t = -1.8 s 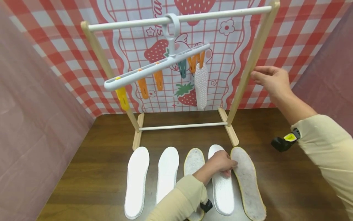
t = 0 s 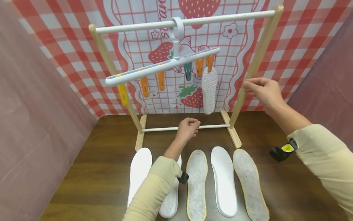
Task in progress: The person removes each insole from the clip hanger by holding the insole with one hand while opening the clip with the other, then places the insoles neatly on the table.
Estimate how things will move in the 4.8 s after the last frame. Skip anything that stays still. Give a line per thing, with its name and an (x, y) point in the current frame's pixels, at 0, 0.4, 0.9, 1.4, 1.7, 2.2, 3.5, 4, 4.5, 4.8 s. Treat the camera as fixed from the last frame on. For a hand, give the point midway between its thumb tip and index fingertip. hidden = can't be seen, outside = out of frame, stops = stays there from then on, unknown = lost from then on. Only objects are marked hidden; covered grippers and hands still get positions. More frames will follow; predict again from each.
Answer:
white textured insole: (209, 90) (209, 90) (209, 90) (209, 90) (209, 90) (209, 90) (216, 96) (222, 107) (226, 116) (227, 119)
left hand: (202, 121) (199, 114) (198, 105) (198, 98) (202, 94) (203, 90) (206, 91) (209, 98) (212, 102) (212, 105)
right hand: (245, 83) (241, 83) (235, 81) (232, 83) (232, 82) (231, 81) (235, 80) (233, 76) (231, 76) (228, 77)

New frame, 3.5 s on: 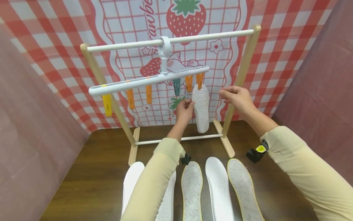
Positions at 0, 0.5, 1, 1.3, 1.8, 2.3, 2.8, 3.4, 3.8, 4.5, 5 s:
white textured insole: (201, 108) (206, 118) (209, 124) (210, 127) (210, 128) (210, 131) (205, 135) (199, 139) (191, 140) (181, 143) (176, 145)
left hand: (196, 101) (200, 108) (202, 112) (202, 115) (204, 118) (204, 120) (199, 123) (194, 126) (186, 127) (176, 130) (171, 132)
right hand: (223, 90) (220, 87) (219, 87) (216, 88) (214, 89) (214, 89) (215, 87) (214, 86) (214, 85) (218, 87) (233, 88)

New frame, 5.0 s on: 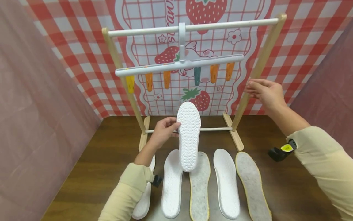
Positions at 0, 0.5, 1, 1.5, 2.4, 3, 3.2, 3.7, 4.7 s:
white textured insole: (189, 136) (182, 141) (175, 146) (165, 149) (147, 156) (137, 163) (134, 164) (125, 170) (119, 176)
left hand: (184, 122) (177, 126) (171, 130) (161, 134) (143, 141) (133, 145) (130, 146) (124, 151) (119, 157)
right hand: (251, 81) (258, 82) stops

